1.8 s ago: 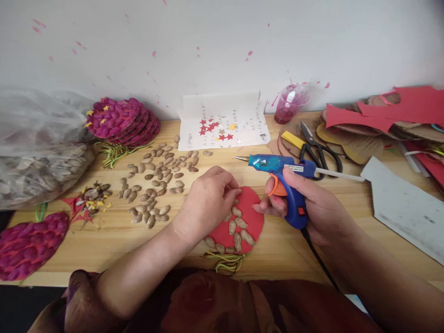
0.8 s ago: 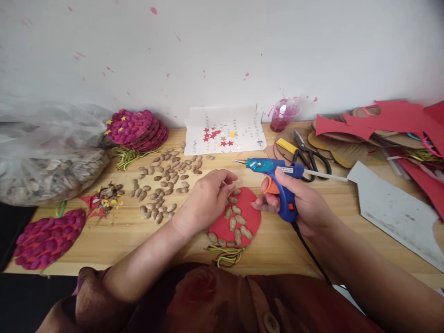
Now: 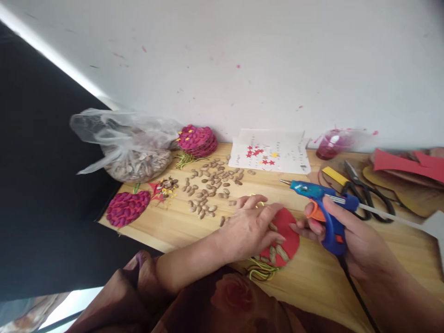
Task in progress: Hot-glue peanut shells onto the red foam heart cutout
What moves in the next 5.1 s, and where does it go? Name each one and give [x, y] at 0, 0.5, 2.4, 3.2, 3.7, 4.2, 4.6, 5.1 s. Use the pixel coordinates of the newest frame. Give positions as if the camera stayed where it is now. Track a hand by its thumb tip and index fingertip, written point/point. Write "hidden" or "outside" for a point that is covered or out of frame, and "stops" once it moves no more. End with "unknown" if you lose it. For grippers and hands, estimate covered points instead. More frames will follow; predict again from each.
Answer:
blue hot glue gun: [325, 203] [322, 204] hidden [332, 201] [333, 199] [333, 194] [331, 194] [329, 195]
left hand: [285, 240]/[281, 208] [288, 241]/[281, 213] [290, 251]/[279, 216] [262, 276]/[268, 219] [262, 269]/[267, 219] [240, 214]/[237, 210] [206, 179]/[207, 179] [205, 178]/[207, 176]

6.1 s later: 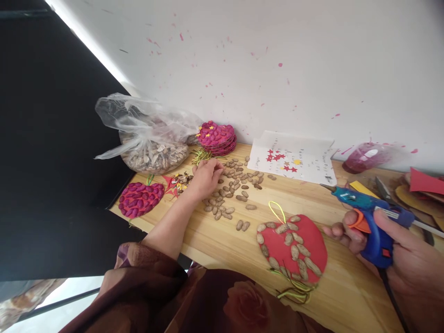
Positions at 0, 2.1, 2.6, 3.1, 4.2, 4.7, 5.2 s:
left hand: [220, 170]/[222, 171] [202, 164]/[211, 162] [213, 166]/[222, 167] [215, 166]/[221, 163] [225, 160]/[233, 158] [235, 151]/[232, 158] [243, 153]/[237, 160]

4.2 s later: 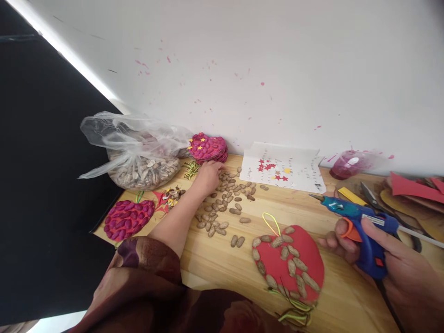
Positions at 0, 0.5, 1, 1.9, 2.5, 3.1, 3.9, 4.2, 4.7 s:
blue hot glue gun: hidden hidden [363, 221] [383, 234] [374, 236] [386, 234] [385, 232] [380, 229] [377, 224]
left hand: [217, 172]/[226, 170] [226, 164]/[224, 170] [234, 167]/[228, 173] [292, 254]/[343, 255] [292, 260]/[343, 263] [301, 264]/[353, 260] [301, 267]/[347, 255] [307, 272]/[343, 255] [334, 288]/[337, 246]

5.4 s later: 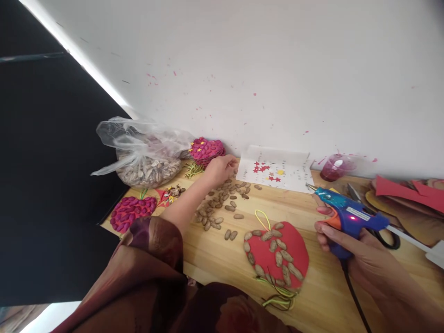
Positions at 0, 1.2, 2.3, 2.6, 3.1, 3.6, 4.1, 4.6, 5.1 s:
blue hot glue gun: [348, 214] [342, 214] [342, 215] stops
left hand: [230, 168]/[237, 164] [227, 169]/[235, 161] [223, 181]/[224, 181] [223, 195]/[228, 193] [239, 197]/[245, 198] [244, 204]/[249, 204] [242, 199]/[248, 201] [202, 186]/[208, 189] [197, 189]/[197, 189]
right hand: [319, 227]/[323, 215] [318, 223]/[318, 217] [317, 223]/[319, 220] [318, 223]/[316, 218] stops

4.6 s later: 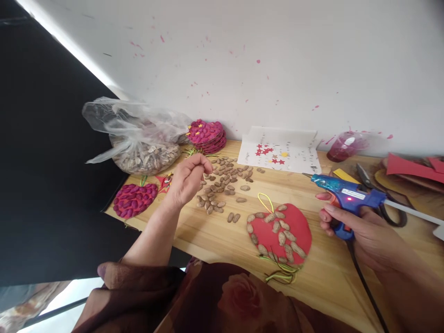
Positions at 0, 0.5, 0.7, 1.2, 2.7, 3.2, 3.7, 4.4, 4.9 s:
left hand: [202, 170]/[209, 173] [197, 174]/[197, 174] [200, 173]/[198, 178] [208, 189]/[216, 179] [207, 178]/[206, 180] [204, 176]/[207, 171] [206, 179]/[216, 165] [209, 178]/[217, 167] [209, 178]/[218, 170]

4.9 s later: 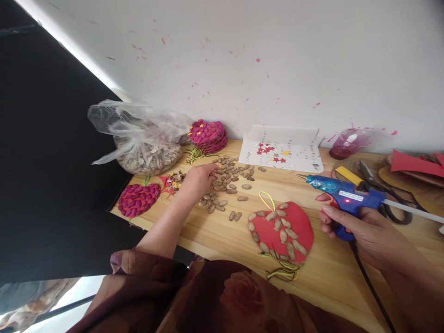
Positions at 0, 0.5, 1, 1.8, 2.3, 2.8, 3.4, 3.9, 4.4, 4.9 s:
blue hot glue gun: [346, 197] [367, 201] [371, 211] [359, 212] [358, 211] [360, 212] [360, 210] [355, 212] [353, 213] [352, 214]
peanut shell: hidden [266, 180] [286, 185] [284, 188] [284, 188] [286, 189] [285, 186] stops
left hand: [210, 177]/[219, 170] [269, 182]/[262, 168] [287, 189]/[281, 175] [286, 190]/[281, 177] [286, 190]/[280, 177] [286, 191]/[280, 179] [285, 189]/[279, 177] [285, 187]/[277, 173] stops
right hand: [321, 205]/[319, 203] [351, 202]/[336, 212] [357, 218]/[335, 228] [341, 217]/[331, 236] [339, 216]/[322, 228] [338, 215]/[324, 228] [340, 214]/[325, 228] [334, 216]/[324, 228] [332, 218]/[322, 230] [330, 218]/[324, 232]

